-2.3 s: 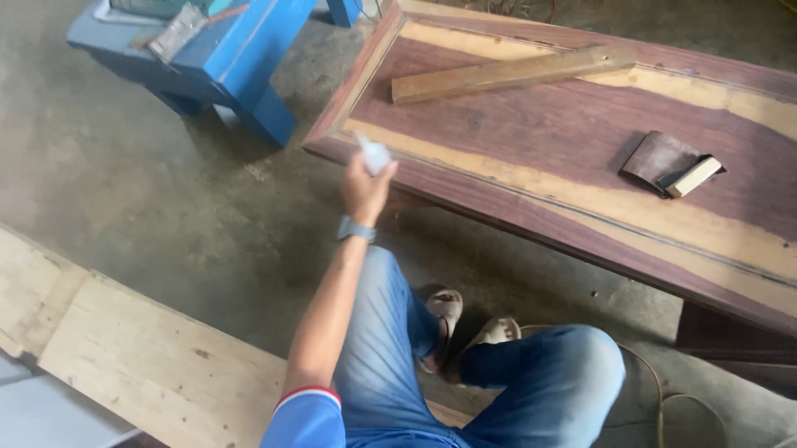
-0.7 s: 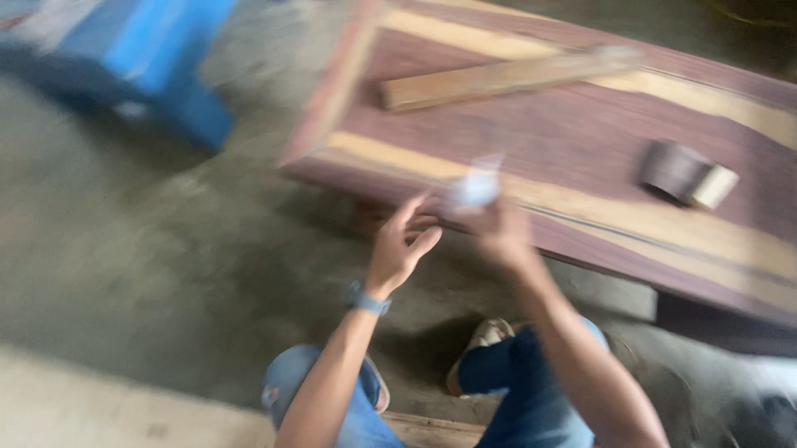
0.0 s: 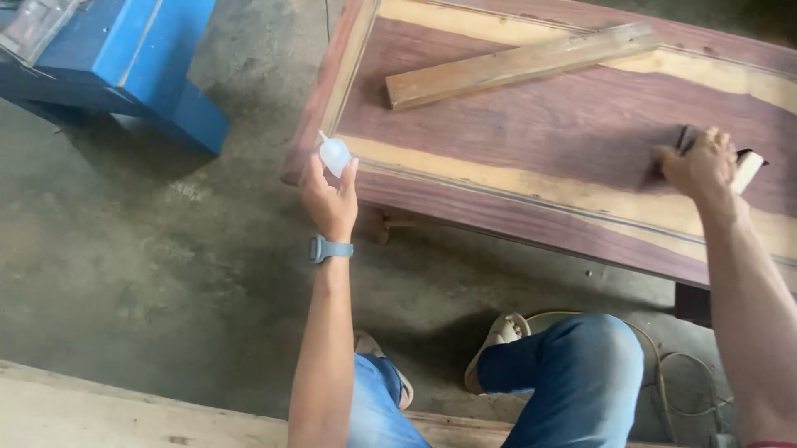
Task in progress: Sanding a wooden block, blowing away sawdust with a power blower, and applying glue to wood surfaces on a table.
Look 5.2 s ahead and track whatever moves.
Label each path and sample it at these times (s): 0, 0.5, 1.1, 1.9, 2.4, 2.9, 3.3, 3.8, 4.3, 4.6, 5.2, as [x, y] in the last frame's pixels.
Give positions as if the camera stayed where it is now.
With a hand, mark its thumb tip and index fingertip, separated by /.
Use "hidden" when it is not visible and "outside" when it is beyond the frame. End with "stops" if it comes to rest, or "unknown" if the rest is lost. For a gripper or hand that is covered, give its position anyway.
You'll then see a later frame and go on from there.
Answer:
small white plastic glue bottle: [334, 154] [329, 147] [316, 141] [317, 144] [316, 144] [311, 144] [302, 143] [307, 142] [313, 142] stops
folded brown sandpaper: [686, 139] [528, 169] [462, 150] [497, 176] [500, 179] [473, 174] [388, 141] [404, 151] [407, 170] [407, 150] [413, 159]
left hand: [354, 159]/[326, 151] [349, 155]/[320, 148] [335, 151]/[309, 151] [339, 150]/[310, 149] [337, 149]/[309, 147] [334, 150]/[306, 151] [322, 146]/[300, 150] [328, 145]/[303, 149] [333, 147]/[309, 148] stops
right hand: [655, 152]/[705, 129] [566, 188]/[544, 163] [479, 187]/[448, 169] [512, 205]/[481, 199] [536, 206]/[489, 198] [493, 210]/[449, 193] [415, 178]/[382, 165] [422, 193]/[390, 169] [422, 205]/[396, 181] [425, 192]/[392, 162] [435, 199]/[397, 175]

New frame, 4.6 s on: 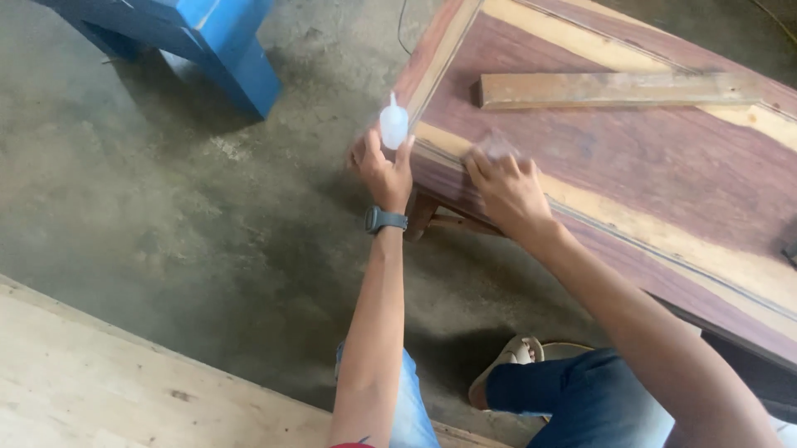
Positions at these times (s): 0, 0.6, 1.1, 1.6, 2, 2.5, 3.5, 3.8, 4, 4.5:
folded brown sandpaper: [493, 148] [500, 159] [504, 147] [470, 159] [483, 147] [507, 141] [620, 160] stops
small wooden sanding block: [792, 253] [792, 253] [792, 253] [792, 253] [792, 253] [792, 253] outside [678, 207] [572, 181] [544, 176]
right hand: [492, 195]/[468, 158] [503, 204]/[471, 173] [510, 172]/[503, 146] [493, 178]/[482, 160] [489, 179]/[473, 148] [527, 163]/[508, 139] outside [689, 230]/[655, 199] [582, 197]/[552, 181] [565, 198]/[528, 181]

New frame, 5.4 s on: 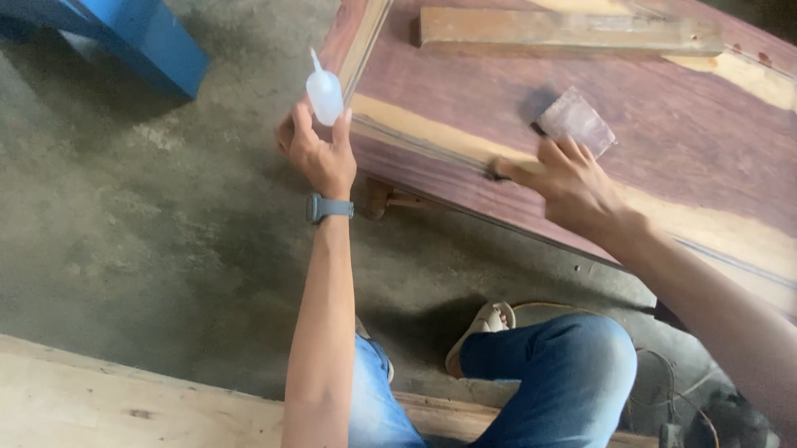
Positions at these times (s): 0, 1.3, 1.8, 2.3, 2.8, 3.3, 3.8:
small wooden sanding block: [511, 171] [419, 130] [434, 150] [465, 136] [436, 165] [413, 141] [417, 145]
right hand: [534, 177]/[497, 172] [440, 144]/[413, 136] [454, 153]/[424, 136] [467, 144]/[466, 121] [436, 156]/[426, 144] [419, 146]/[416, 127] [435, 150]/[411, 126]

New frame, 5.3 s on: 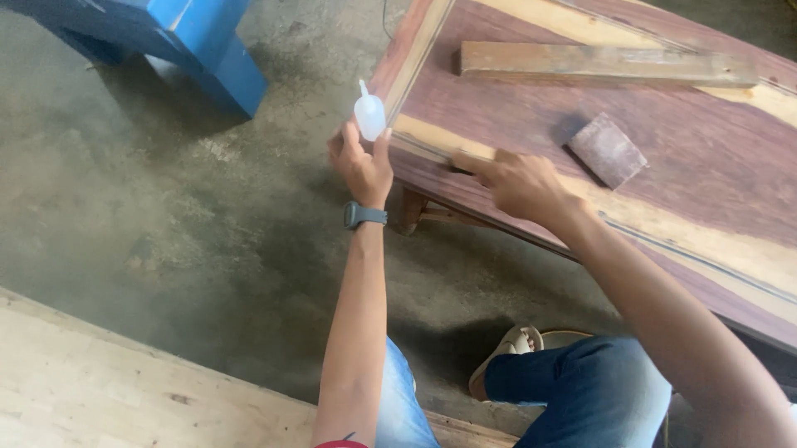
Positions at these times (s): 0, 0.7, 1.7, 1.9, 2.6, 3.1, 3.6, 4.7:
small wooden sanding block: [467, 163] [404, 129] [425, 141] [407, 128] [415, 127] [431, 143] [428, 124] [411, 137]
right hand: [472, 175]/[449, 156] [413, 144]/[396, 131] [428, 152]/[413, 141] [415, 143]/[395, 126] [418, 148]/[403, 134] [437, 154]/[410, 139] [432, 134]/[437, 111] [421, 147]/[412, 140]

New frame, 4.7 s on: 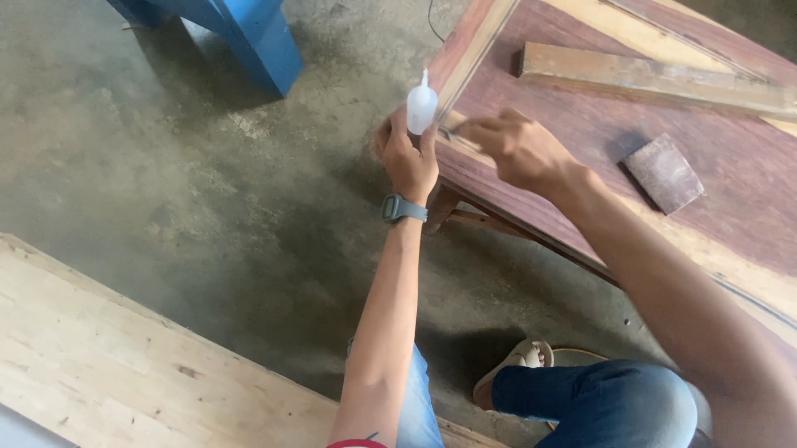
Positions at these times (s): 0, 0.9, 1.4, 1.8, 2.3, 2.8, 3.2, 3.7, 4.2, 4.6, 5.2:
small wooden sanding block: [461, 132] [456, 120] [493, 137] [484, 143] [461, 125] [461, 128] [465, 139] [476, 153] [461, 128] [461, 120] [468, 149]
right hand: [470, 144]/[461, 135] [459, 143]/[455, 136] [494, 140]/[500, 125] [487, 156]/[485, 136] [469, 139]/[465, 123] [462, 144]/[461, 125] [463, 151]/[460, 129] [472, 159]/[469, 138] [455, 139]/[453, 120] [458, 131]/[453, 110] [468, 160]/[463, 138]

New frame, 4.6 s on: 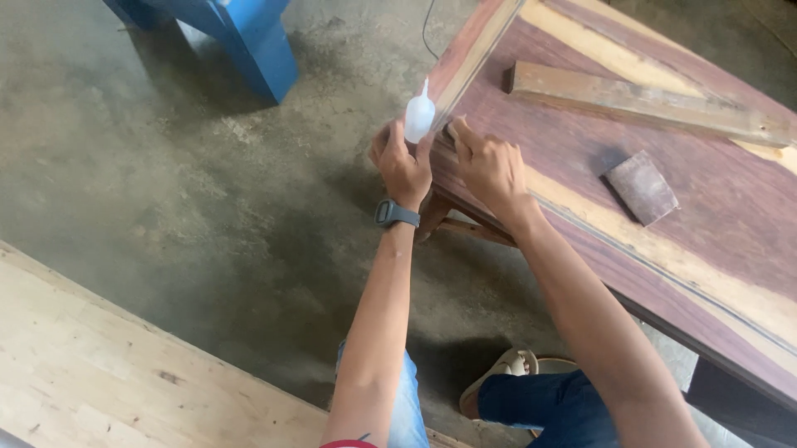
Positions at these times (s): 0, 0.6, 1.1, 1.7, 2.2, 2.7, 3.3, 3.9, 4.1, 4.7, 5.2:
small wooden sanding block: [456, 131] [462, 159] [456, 136] [459, 157] [462, 163] [453, 136] [459, 143] [484, 160] [488, 155] [480, 162] [461, 145]
right hand: [453, 141]/[449, 121] [462, 168]/[457, 148] [456, 156]/[453, 134] [459, 166]/[453, 146] [461, 170]/[455, 146] [453, 151]/[450, 131] [461, 162]/[459, 138] [473, 178]/[489, 146] [482, 172]/[499, 152] [478, 170]/[487, 159] [465, 160]/[478, 161]

